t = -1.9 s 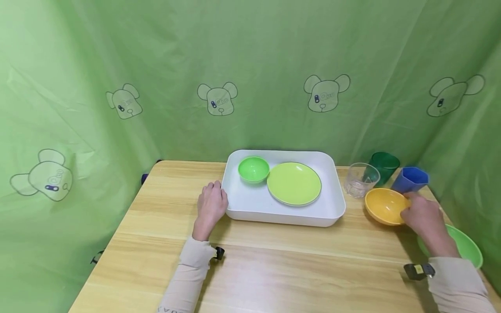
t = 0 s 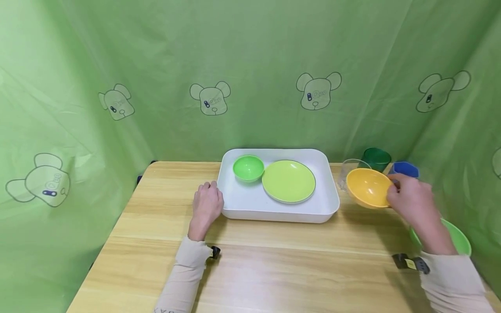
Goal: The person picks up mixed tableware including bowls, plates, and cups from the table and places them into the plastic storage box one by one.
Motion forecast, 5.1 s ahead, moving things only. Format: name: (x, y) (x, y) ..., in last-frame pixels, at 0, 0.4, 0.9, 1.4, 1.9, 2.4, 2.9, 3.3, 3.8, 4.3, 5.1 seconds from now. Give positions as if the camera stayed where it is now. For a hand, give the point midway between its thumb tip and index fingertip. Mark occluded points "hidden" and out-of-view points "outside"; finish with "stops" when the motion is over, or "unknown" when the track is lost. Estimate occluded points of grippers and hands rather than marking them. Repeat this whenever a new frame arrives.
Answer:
orange plastic bowl: (369, 189) (359, 186) (344, 183) (328, 181) (312, 180) (301, 181) (291, 180) (285, 177) (278, 174) (273, 173) (270, 169)
left hand: (230, 188) (230, 188) (230, 188) (230, 188) (230, 188) (230, 188) (229, 188) (229, 189) (230, 189) (229, 188) (254, 168)
right hand: (399, 181) (388, 178) (373, 174) (356, 172) (340, 170) (328, 171) (318, 169) (313, 167) (306, 166) (301, 164) (297, 162)

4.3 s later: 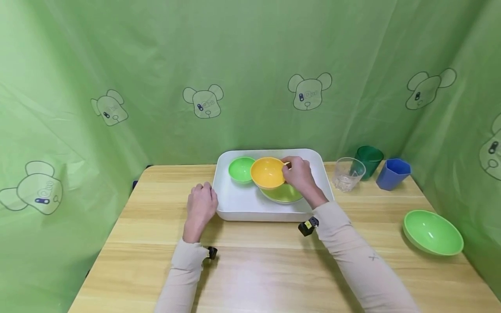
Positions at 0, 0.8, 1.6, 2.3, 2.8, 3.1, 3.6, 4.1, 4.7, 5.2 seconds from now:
orange plastic bowl: (268, 173) (264, 170) (259, 167) (257, 167) (249, 163) (244, 163) (242, 164) stops
left hand: (225, 189) (248, 170) (257, 165) (254, 165) (247, 161) (243, 159) (240, 161) (242, 163) stops
right hand: (295, 164) (291, 162) (286, 160) (283, 161) (287, 163) (290, 166) (300, 170) (317, 174) (350, 180) (375, 185)

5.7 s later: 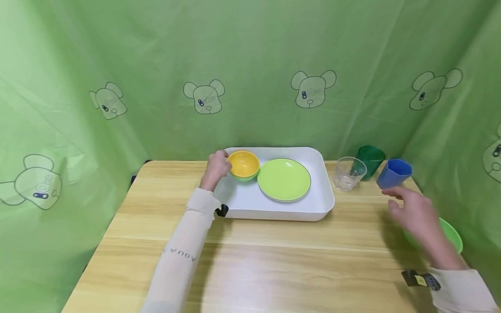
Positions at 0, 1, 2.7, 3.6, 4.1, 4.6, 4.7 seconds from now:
green plastic bowl: (442, 236) (442, 236) hidden (400, 220) (393, 210) (385, 203) (383, 201)
left hand: (241, 160) (234, 166) (227, 187) stops
right hand: (395, 195) (415, 214) unknown

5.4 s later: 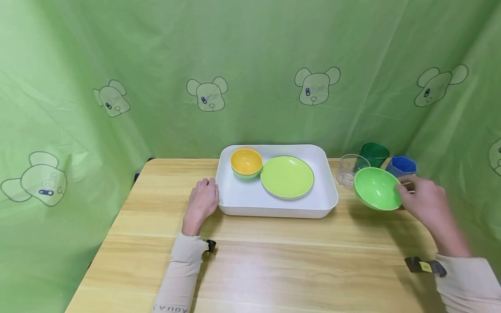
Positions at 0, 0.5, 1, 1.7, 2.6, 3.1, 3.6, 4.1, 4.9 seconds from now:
green plastic bowl: (378, 189) (363, 183) (348, 180) (327, 177) (305, 177) (296, 177) (291, 177) (284, 176) (277, 176)
left hand: (229, 185) (229, 185) (229, 185) (229, 185) (229, 185) (229, 186) (229, 185) (243, 177) (273, 172)
right hand: (407, 181) (391, 175) (374, 170) (353, 168) (330, 165) (322, 166) (318, 168) (311, 166) (305, 167)

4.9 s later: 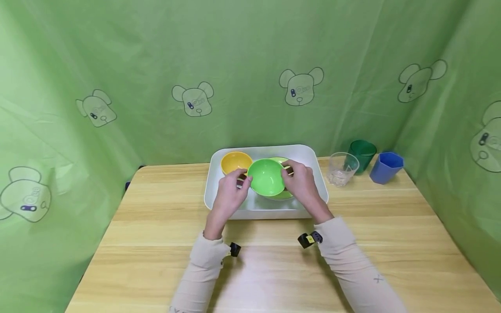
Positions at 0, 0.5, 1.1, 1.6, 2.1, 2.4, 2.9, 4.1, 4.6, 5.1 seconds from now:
green plastic bowl: (266, 177) (263, 178) (260, 178) (251, 168) (241, 160) (237, 159) (236, 161) stops
left hand: (262, 174) (259, 175) (256, 173) (246, 163) (239, 155) (236, 155) (235, 155) (233, 158) stops
right hand: (293, 167) (291, 168) (288, 169) (294, 168) (306, 166) (316, 164) (332, 165) (361, 163) (365, 160) (364, 160)

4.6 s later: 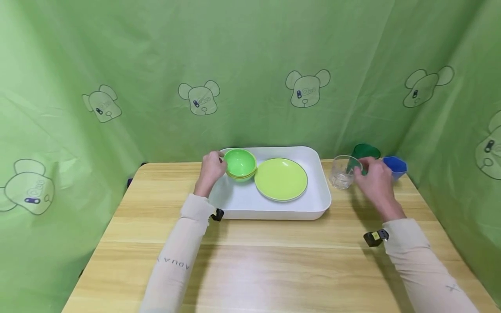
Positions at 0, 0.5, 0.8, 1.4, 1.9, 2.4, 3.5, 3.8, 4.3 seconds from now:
left hand: (236, 158) (237, 161) (233, 165) (226, 174) (224, 181) (224, 187) stops

